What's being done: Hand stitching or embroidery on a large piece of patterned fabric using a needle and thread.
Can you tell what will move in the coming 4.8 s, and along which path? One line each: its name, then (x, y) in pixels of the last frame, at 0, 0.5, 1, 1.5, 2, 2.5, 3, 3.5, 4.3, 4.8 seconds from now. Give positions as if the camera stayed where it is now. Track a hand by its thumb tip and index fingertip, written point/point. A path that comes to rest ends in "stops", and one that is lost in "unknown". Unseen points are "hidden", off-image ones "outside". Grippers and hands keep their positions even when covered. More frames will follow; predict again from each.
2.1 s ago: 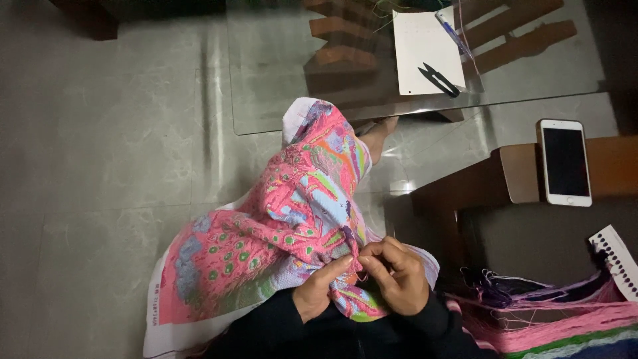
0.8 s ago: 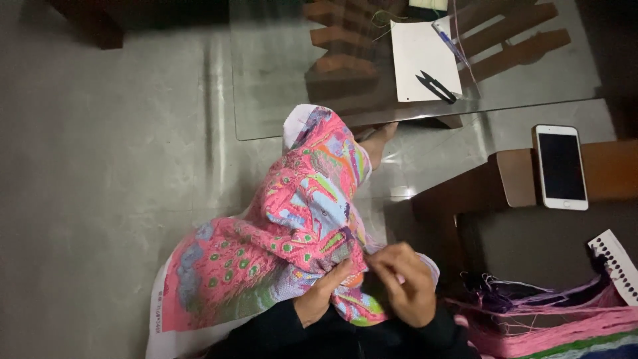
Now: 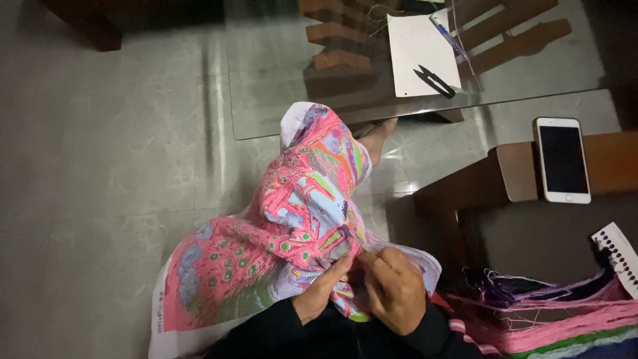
needle with pink thread: (358, 255) (357, 256) (357, 259) (350, 255) (358, 275) (348, 270) (362, 316) (362, 256) stops
left hand: (350, 256)/(353, 230) (351, 257)/(371, 246) (352, 258)/(365, 253) (359, 265)/(364, 265) (352, 266)/(369, 264) (356, 267)/(364, 269) (358, 268)/(366, 268) (356, 269)/(363, 269) (346, 282)/(351, 267) (344, 269)/(351, 253)
right hand: (368, 266)/(359, 257) (364, 259)/(360, 260) (362, 261)/(360, 261) (347, 271)/(350, 257) (350, 283)/(353, 275) (353, 285)/(353, 271) (356, 333)/(355, 335) (373, 269)/(367, 258) (368, 267)/(363, 254) (371, 262)/(363, 261)

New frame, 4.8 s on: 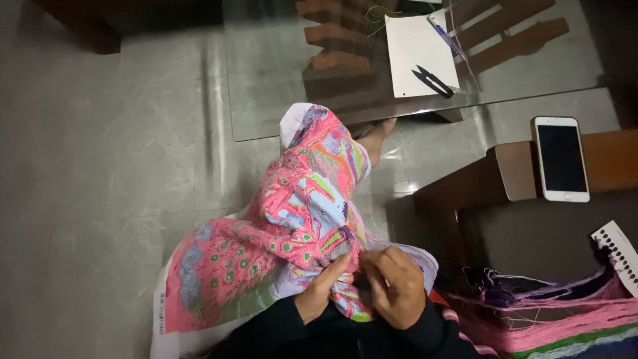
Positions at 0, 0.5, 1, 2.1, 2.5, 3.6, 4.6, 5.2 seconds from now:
needle with pink thread: (359, 254) (356, 258) (356, 258) (332, 252) (401, 201) (357, 253) (356, 258) (355, 262)
left hand: (343, 269)/(350, 253) (344, 259)/(354, 243) (346, 254)/(355, 236) (371, 264)/(376, 258) (356, 269)/(366, 261) (350, 256)/(351, 230) (348, 255)/(352, 233) (347, 257)/(360, 248)
right hand: (370, 262)/(361, 261) (361, 260)/(357, 259) (359, 260)/(356, 260) (341, 272)/(344, 263) (408, 207)/(403, 208) (370, 267)/(360, 253) (362, 262)/(357, 260) (358, 264)/(355, 264)

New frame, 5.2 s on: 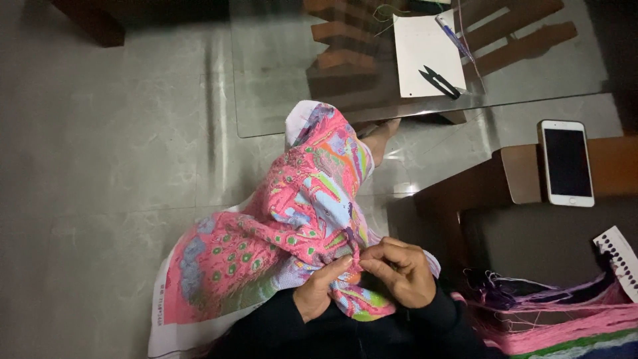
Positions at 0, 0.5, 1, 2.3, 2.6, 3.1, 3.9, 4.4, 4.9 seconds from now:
needle with pink thread: (359, 261) (359, 261) (355, 251) (368, 266) (364, 255) (364, 249) (360, 253) (359, 252) (348, 243)
left hand: (351, 256)/(364, 247) (349, 255)/(359, 243) (348, 258)/(365, 250) (355, 265)/(366, 264) (357, 264)/(372, 263) (353, 269)/(365, 261) (349, 253)/(363, 246) (350, 254)/(364, 240) (359, 261)/(361, 255)
right hand: (363, 263)/(360, 263) (362, 263)/(357, 261) (360, 266)/(357, 253) (380, 272)/(374, 265) (376, 265)/(368, 255) (373, 266)/(366, 255) (367, 258)/(361, 259) (364, 257)/(361, 256) (345, 262)/(347, 246)

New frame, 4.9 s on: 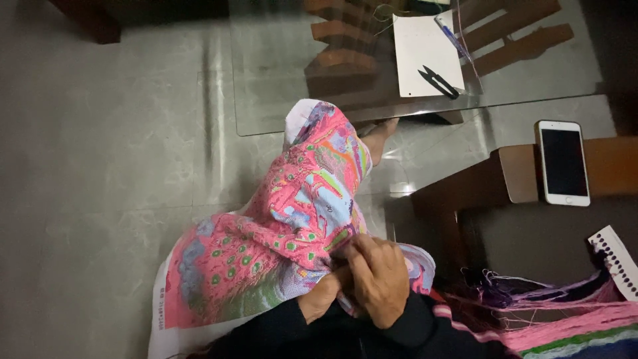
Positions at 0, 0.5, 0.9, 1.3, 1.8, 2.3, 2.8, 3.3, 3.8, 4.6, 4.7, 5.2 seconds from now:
needle with pink thread: (349, 243) (406, 191) (361, 251) (360, 251) (361, 250) (360, 252) (361, 253) (362, 281) (343, 333) (371, 247) (366, 260) (362, 255)
left hand: (359, 262)/(362, 256) (359, 268)/(369, 259) (353, 254)/(361, 231) (353, 255)/(356, 233) (353, 257)/(362, 240) (354, 257)/(361, 235) (349, 253)/(355, 226) (353, 258)/(364, 243) (350, 259)/(359, 263) (353, 259)/(362, 241) (353, 256)/(360, 232) (351, 256)/(361, 236)
right hand: (346, 263)/(348, 247) (404, 203)/(400, 210) (374, 262)/(365, 250) (376, 265)/(365, 253) (375, 265)/(364, 252) (375, 262)/(362, 251) (369, 257)/(363, 257) (380, 300)/(365, 294) (358, 336)/(342, 332) (387, 257)/(382, 259) (378, 267)/(370, 263) (375, 268)/(365, 256)

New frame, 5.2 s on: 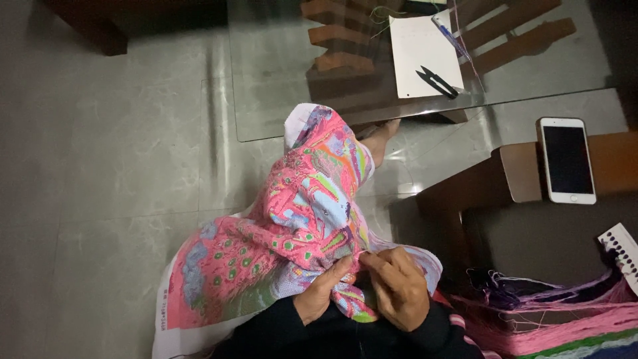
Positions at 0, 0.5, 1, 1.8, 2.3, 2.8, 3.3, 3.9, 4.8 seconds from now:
needle with pink thread: (359, 255) (358, 253) (358, 252) (359, 255) (357, 252) (358, 252) (357, 254) (358, 253) (348, 306)
left hand: (349, 257)/(359, 236) (351, 254)/(357, 232) (350, 267)/(358, 249) (351, 252)/(360, 237) (350, 266)/(358, 247) (353, 255)/(359, 235) (348, 255)/(361, 243) (352, 267)/(363, 262) (359, 264)/(370, 267)
right hand: (372, 269)/(362, 257) (368, 270)/(363, 255) (368, 268)/(360, 253) (372, 264)/(361, 257) (365, 262)/(361, 252) (368, 260)/(363, 260) (364, 260)/(360, 261) (363, 260)/(361, 253) (347, 332)/(340, 336)

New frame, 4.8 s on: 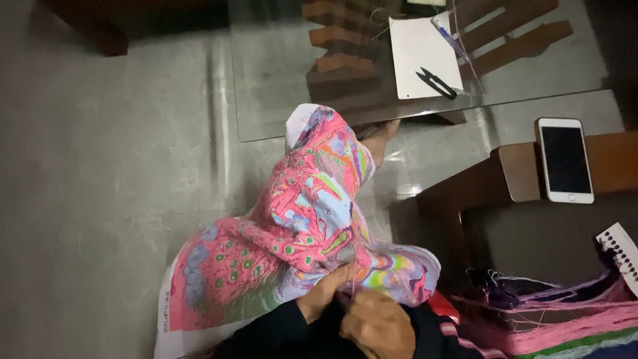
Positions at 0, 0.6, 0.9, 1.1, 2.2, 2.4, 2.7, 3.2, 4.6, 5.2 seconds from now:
needle with pink thread: (352, 304) (402, 253) (404, 245) (417, 242) (362, 254) (361, 254) (360, 252) (359, 253) (353, 245) (356, 246)
left hand: (361, 263)/(372, 266) (356, 266)/(366, 260) (352, 268)/(362, 260) (358, 264)/(365, 253) (355, 264)/(365, 266) (355, 265)/(364, 265) (354, 271)/(364, 259) (349, 279)/(358, 267) (351, 257)/(352, 237) (354, 255)/(350, 227)
right hand: (352, 330)/(344, 334) (414, 258)/(409, 256) (420, 234)/(418, 234) (436, 239)/(435, 240) (372, 266)/(362, 255) (371, 266)/(362, 256) (356, 273)/(359, 253) (368, 259)/(362, 253) (362, 251)/(368, 259) (365, 255)/(362, 257)

